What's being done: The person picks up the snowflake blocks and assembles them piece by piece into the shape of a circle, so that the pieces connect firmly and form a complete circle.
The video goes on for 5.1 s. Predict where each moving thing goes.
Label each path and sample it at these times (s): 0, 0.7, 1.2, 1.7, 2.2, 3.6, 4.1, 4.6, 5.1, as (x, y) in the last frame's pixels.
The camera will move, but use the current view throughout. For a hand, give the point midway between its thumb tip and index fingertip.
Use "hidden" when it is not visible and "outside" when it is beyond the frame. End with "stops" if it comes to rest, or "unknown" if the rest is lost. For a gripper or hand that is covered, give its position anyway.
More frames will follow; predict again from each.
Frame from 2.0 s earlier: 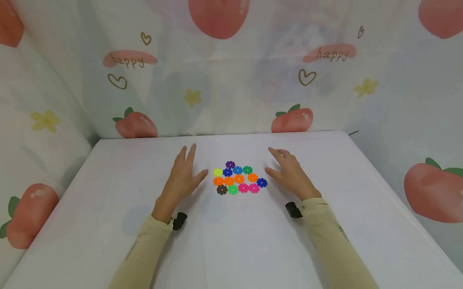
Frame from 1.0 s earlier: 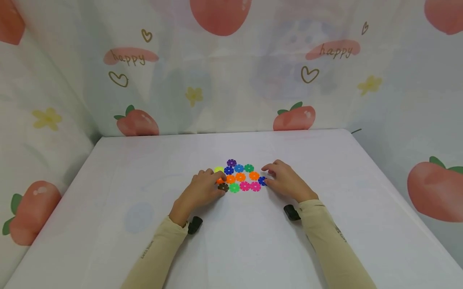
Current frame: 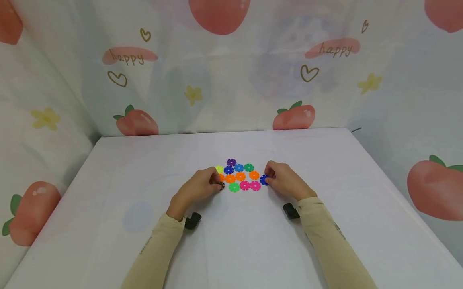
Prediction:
brown snowflake block: (221, 186) (220, 161) (225, 159) (230, 161) (230, 161) (225, 159) (222, 156) stops
dark blue snowflake block: (264, 180) (261, 161) (250, 155) (239, 157) (236, 159) (230, 158) (228, 156) stops
left hand: (228, 185) (227, 162) (232, 160) (237, 163) (236, 163) (232, 161) (229, 159) stops
right hand: (273, 178) (272, 159) (261, 152) (250, 156) (247, 157) (239, 156) (242, 155) (254, 157) (261, 162)

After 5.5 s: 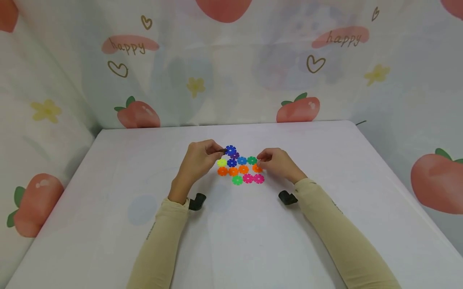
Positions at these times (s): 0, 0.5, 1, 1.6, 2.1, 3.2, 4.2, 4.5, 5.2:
brown snowflake block: (224, 151) (225, 151) (225, 152) (227, 152) (228, 154) (230, 153) (226, 159) (224, 163) (218, 163)
dark blue snowflake block: (231, 150) (230, 150) (231, 151) (232, 152) (235, 153) (236, 153) (233, 156) (232, 157) (225, 158)
orange snowflake block: (258, 168) (257, 167) (260, 167) (256, 156) (250, 153) (245, 155) (242, 153) (239, 155) (233, 155)
right hand: (266, 162) (266, 167) (270, 165) (266, 154) (261, 152) (255, 155) (251, 154) (248, 156) (254, 159)

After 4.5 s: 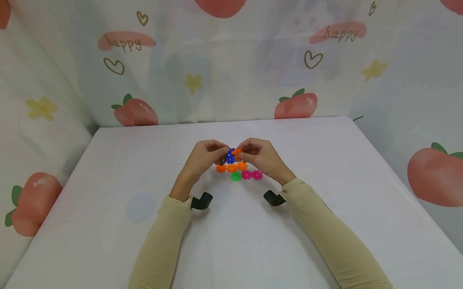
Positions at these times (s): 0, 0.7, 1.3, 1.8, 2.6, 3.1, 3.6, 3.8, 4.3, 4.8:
brown snowflake block: (222, 160) (216, 160) (215, 161) (216, 161) (219, 165) (222, 168) (225, 169) (225, 168) (221, 167) (220, 166)
pink snowflake block: (258, 174) (258, 174) (258, 174) (258, 174) (255, 158) (249, 156) (246, 157) (245, 157) (241, 153) (245, 152)
left hand: (237, 149) (231, 149) (230, 150) (231, 150) (233, 154) (237, 157) (240, 158) (240, 157) (236, 154) (235, 154)
right hand: (246, 153) (252, 156) (261, 169) (266, 173) (263, 156) (258, 152) (255, 153) (254, 154) (249, 151) (255, 148)

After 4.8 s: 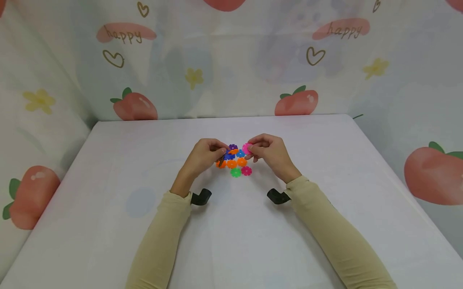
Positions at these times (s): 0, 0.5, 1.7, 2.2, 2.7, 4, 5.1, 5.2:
brown snowflake block: (221, 162) (223, 164) (223, 163) (221, 161) (222, 171) (223, 174) stops
dark blue snowflake block: (227, 156) (230, 158) (229, 156) (227, 155) (222, 162) (220, 164) stops
orange snowflake block: (234, 152) (237, 154) (237, 152) (234, 150) (227, 156) stops
pink snowflake block: (247, 149) (246, 150) (244, 150) (240, 148) (234, 151) stops
right hand: (256, 145) (256, 146) (254, 146) (250, 145) (244, 147) (258, 150) (264, 149) (263, 149)

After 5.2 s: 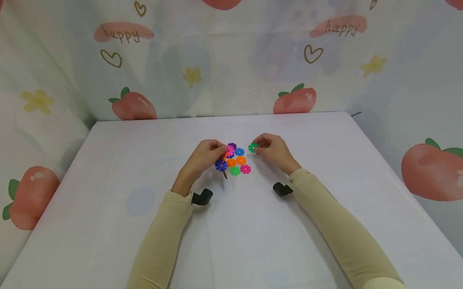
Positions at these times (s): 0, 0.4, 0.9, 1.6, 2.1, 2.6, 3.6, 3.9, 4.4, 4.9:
dark green snowflake block: (252, 148) (248, 149) (241, 151) (238, 151) (237, 153) (236, 151) (237, 151) (235, 150) (229, 147) (228, 149)
right hand: (262, 147) (256, 148) (249, 151) (245, 154) (244, 156) (243, 154) (246, 153) (244, 151) (252, 150) (251, 163)

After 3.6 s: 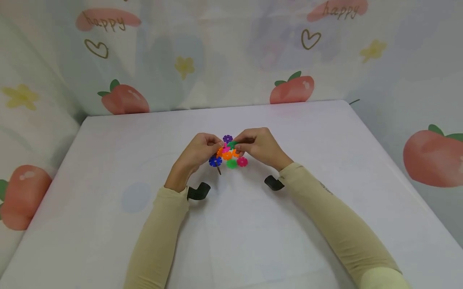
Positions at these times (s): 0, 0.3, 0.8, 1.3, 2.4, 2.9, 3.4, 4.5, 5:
brown snowflake block: (219, 170) (219, 170) (214, 167) (216, 171) (220, 168) (221, 174) (222, 177) (224, 181) (223, 181)
dark blue snowflake block: (215, 161) (215, 161) (209, 158) (210, 162) (211, 163) (213, 167) (215, 169) stops
orange snowflake block: (220, 153) (219, 152) (213, 150) (213, 152) (212, 154) (213, 158) (215, 160) (219, 164) (219, 163)
pink snowflake block: (225, 149) (225, 148) (218, 145) (218, 148) (212, 147) (215, 152) (217, 155) (223, 157) (223, 156)
dark green snowflake block: (232, 144) (230, 143) (225, 141) (223, 143) (216, 140) (218, 144) (221, 146) (228, 150) (228, 150)
orange snowflake block: (237, 153) (237, 153) (237, 153) (237, 153) (237, 153) (248, 151) (248, 145) (236, 145) (236, 147)
left hand: (232, 146) (232, 144) (227, 141) (227, 143) (221, 141) (223, 145) (226, 147) (233, 150) (234, 150)
right hand: (242, 146) (240, 145) (248, 143) (247, 156) (246, 153) (257, 150) (257, 143) (246, 141) (245, 142)

